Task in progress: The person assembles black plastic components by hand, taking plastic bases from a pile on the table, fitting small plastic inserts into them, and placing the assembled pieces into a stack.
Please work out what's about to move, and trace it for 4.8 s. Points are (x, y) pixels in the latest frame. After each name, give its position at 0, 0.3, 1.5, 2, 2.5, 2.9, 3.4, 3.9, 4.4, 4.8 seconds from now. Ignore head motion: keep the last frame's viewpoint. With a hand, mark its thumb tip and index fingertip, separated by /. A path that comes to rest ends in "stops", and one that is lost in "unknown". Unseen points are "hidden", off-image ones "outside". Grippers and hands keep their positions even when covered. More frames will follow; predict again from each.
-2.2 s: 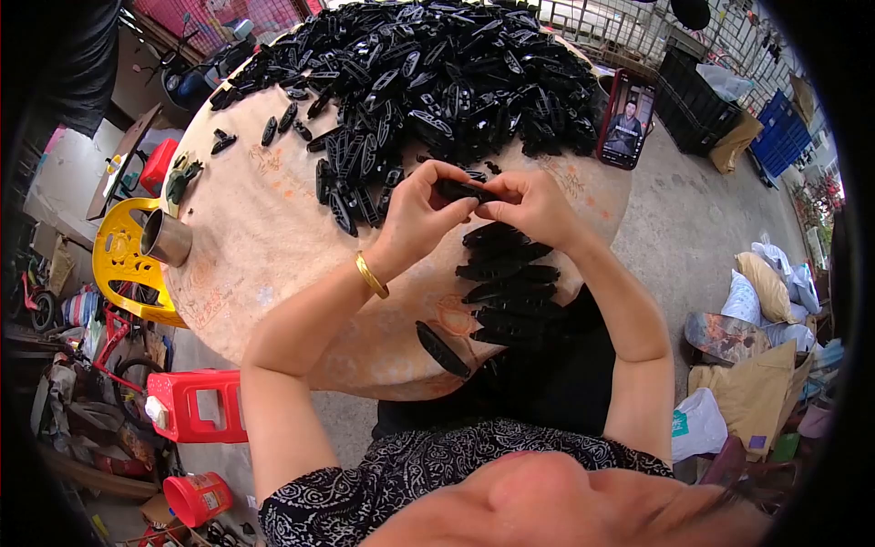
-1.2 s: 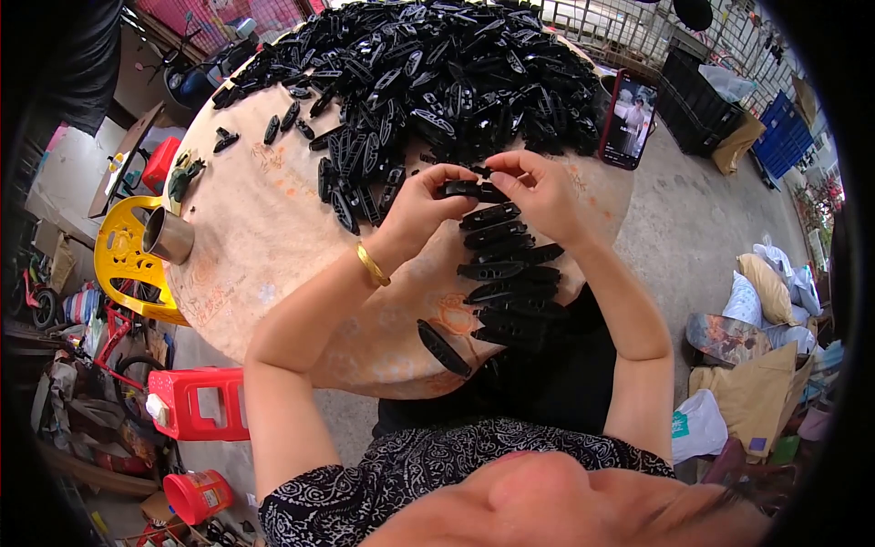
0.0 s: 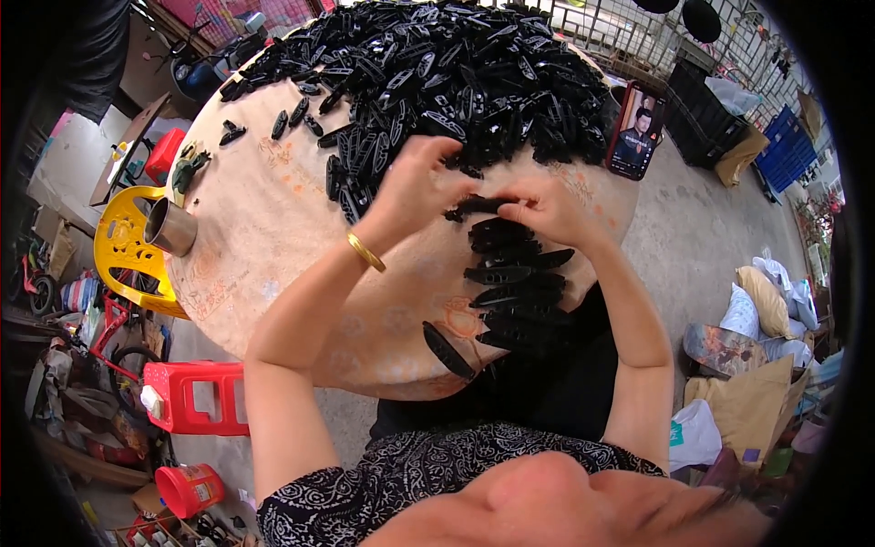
black oval plastic base: (485, 205) (466, 229) (466, 229) (466, 229) hidden hidden hidden hidden hidden hidden
black oval plastic base: hidden hidden (463, 181) (457, 181) (478, 217) (458, 226) (458, 226) hidden hidden hidden
black oval plastic base: hidden hidden hidden hidden hidden (433, 184) (439, 188) (438, 220) (450, 222) (444, 228)
left hand: (464, 182)/(450, 149) (395, 162)/(370, 143) (472, 189)/(466, 174) (468, 188)/(455, 168) (467, 226)/(442, 218) (433, 198)/(423, 180) (439, 196)/(440, 176) (438, 200)/(459, 210) (451, 241)/(457, 211) (453, 219)/(417, 216)
right hand: (503, 208)/(498, 193) (489, 225)/(492, 216) (494, 192)/(491, 186) (476, 195)/(474, 182) (483, 213)/(482, 203) (482, 193)/(479, 184) (477, 198)/(472, 189) (481, 212)/(470, 205) (473, 232)/(467, 208) (450, 188)/(444, 180)

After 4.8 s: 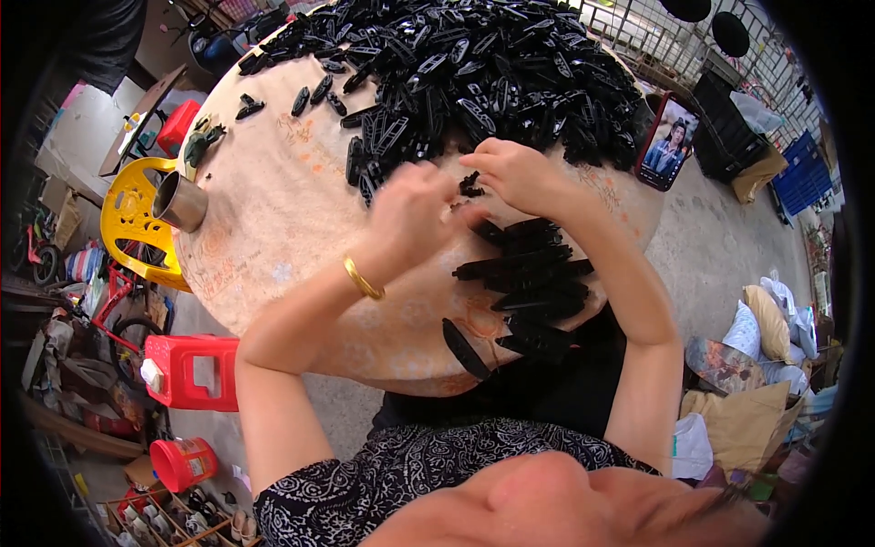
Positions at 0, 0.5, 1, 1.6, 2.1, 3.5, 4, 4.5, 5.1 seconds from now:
black oval plastic base: hidden (436, 169) (447, 168) (437, 196) (450, 185) (473, 225) (473, 225) hidden hidden
black oval plastic base: hidden hidden hidden hidden hidden (454, 174) (445, 169) (498, 234) hidden
left hand: (480, 213)/(443, 206) (432, 173)/(430, 152) (441, 175)/(441, 153) (438, 166)/(453, 179) (450, 200)/(454, 174) (451, 179)/(458, 163) (452, 177)/(449, 156) (506, 286)/(505, 235) (423, 175)/(410, 157)
right hand: (478, 180)/(472, 171) (466, 167)/(472, 157) (473, 164)/(473, 159) (473, 189)/(462, 183) (469, 192)/(466, 170) (472, 170)/(479, 164) (460, 187)/(453, 170) (496, 222)/(484, 210) (478, 179)/(478, 165)

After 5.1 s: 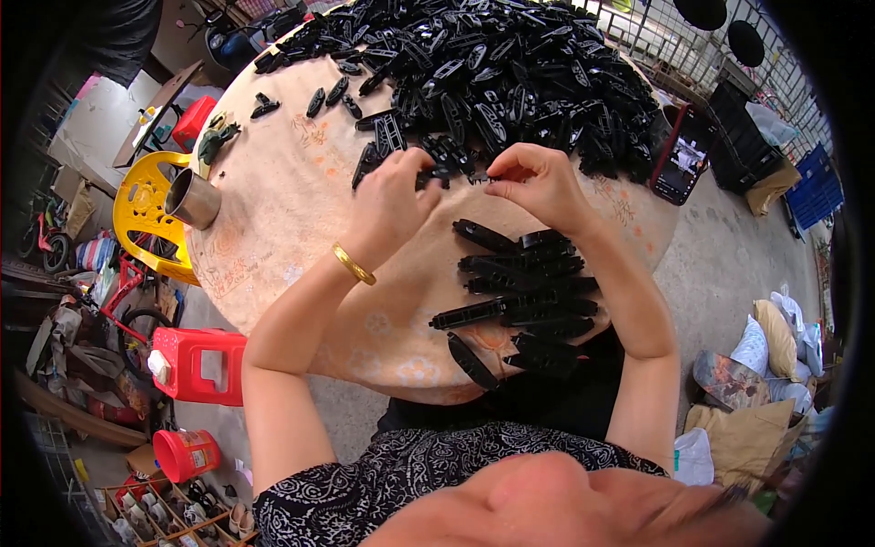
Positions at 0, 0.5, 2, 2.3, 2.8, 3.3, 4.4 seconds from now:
black oval plastic base: (431, 178) (459, 196) (497, 221) (495, 236) stops
left hand: (436, 182)/(424, 163) (480, 209)/(475, 190) (488, 236)/(504, 200) (456, 192)/(467, 170) (451, 205)/(457, 185) (475, 204)/(461, 186) (456, 176)/(472, 193)
right hand: (491, 188)/(492, 174) (486, 191)/(482, 185) (508, 156)/(502, 149) (493, 176)/(497, 165) (491, 172)/(497, 166) (484, 185)/(479, 173) (489, 201)/(474, 187)

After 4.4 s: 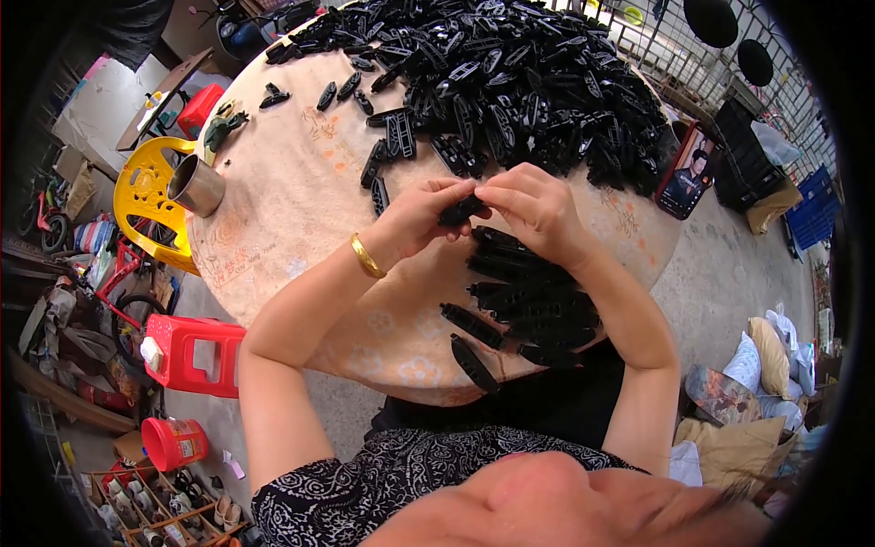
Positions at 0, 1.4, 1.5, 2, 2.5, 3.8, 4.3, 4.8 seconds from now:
black oval plastic base: (461, 211) (502, 235) (502, 235) hidden hidden hidden hidden hidden
left hand: (466, 178)/(481, 196) (446, 188)/(454, 173) (474, 205)/(471, 187) (483, 199)/(481, 180) (462, 167)/(481, 177) (482, 188)/(478, 168) (473, 190)/(470, 169) (480, 185)/(483, 167)
right hand: (498, 205)/(484, 190) (519, 176)/(518, 163) (519, 171)/(516, 162) (502, 196)/(497, 185) (504, 194)/(495, 186) (520, 190)/(539, 178) (519, 176)/(527, 161) (508, 181)/(508, 172)

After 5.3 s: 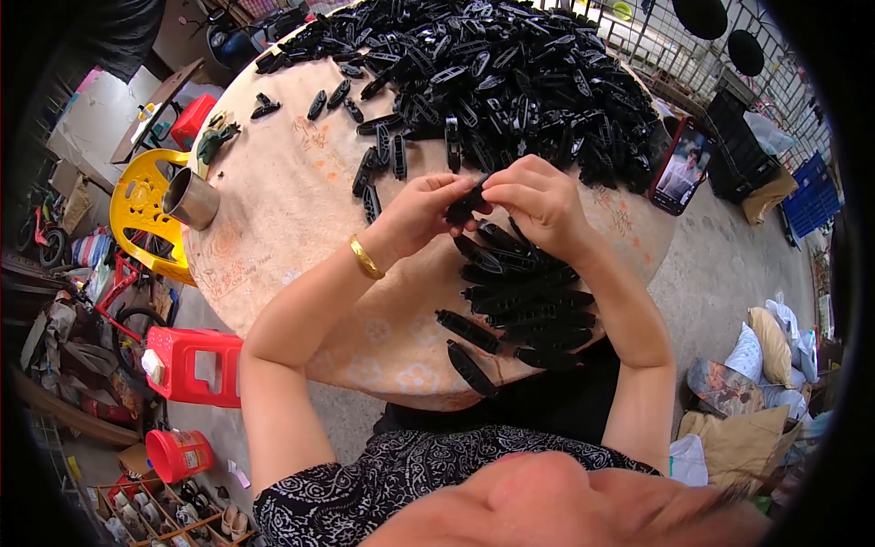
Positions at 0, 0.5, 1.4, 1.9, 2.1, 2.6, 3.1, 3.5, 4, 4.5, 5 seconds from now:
black oval plastic base: hidden hidden (442, 158) (472, 190) (471, 192) (469, 190) hidden hidden hidden hidden hidden
left hand: (463, 177)/(484, 188) (471, 215)/(479, 187) (453, 165)/(446, 146) (479, 204)/(483, 186) (477, 202)/(481, 185) (474, 194)/(475, 175) (488, 217)/(497, 202) (499, 194)/(520, 181) (477, 161)/(481, 162) (488, 182)/(493, 166) (482, 174)/(484, 159)
right hand: (503, 198)/(494, 192) (490, 207)/(488, 182) (502, 193)/(503, 184) (492, 185)/(492, 176) (490, 187)/(491, 178) (490, 197)/(488, 185) (552, 166)/(548, 158) (555, 171)/(554, 164) (519, 159)/(513, 150) (508, 169)/(512, 158) (498, 179)/(499, 165)

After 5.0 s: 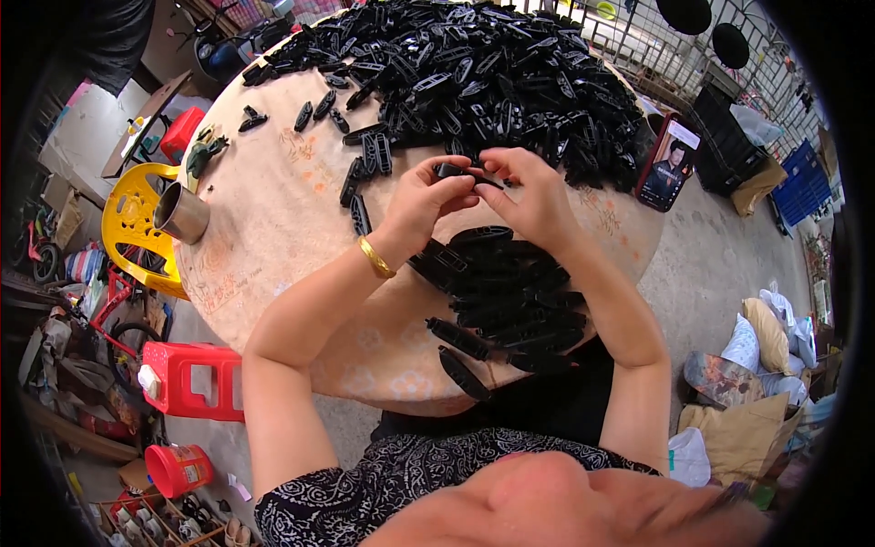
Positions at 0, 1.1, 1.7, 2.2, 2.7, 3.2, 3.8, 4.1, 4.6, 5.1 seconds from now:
black oval plastic base: (468, 175) (481, 235) (481, 235) (481, 235) (481, 235) hidden hidden hidden hidden hidden
black oval plastic base: hidden (449, 155) (477, 179) (474, 178) (479, 181) hidden hidden hidden hidden hidden
black oval plastic base: hidden hidden hidden hidden hidden hidden (475, 157) (477, 170) (481, 173) (469, 199)
left hand: (468, 180)/(469, 165) (457, 166)/(438, 155) (487, 193)/(483, 177) (476, 181)/(479, 165) (483, 193)/(482, 170) (474, 170)/(490, 159) (464, 151)/(468, 142) (474, 169)/(479, 154) (476, 171)/(483, 159) (474, 170)/(485, 189)
right hand: (484, 185)/(484, 171) (537, 147)/(534, 143) (505, 164)/(497, 158) (503, 174)/(497, 170) (502, 182)/(496, 168) (550, 185)/(552, 173) (508, 162)/(512, 152) (499, 178)/(501, 168) (505, 182)/(507, 174) (503, 197)/(497, 184)

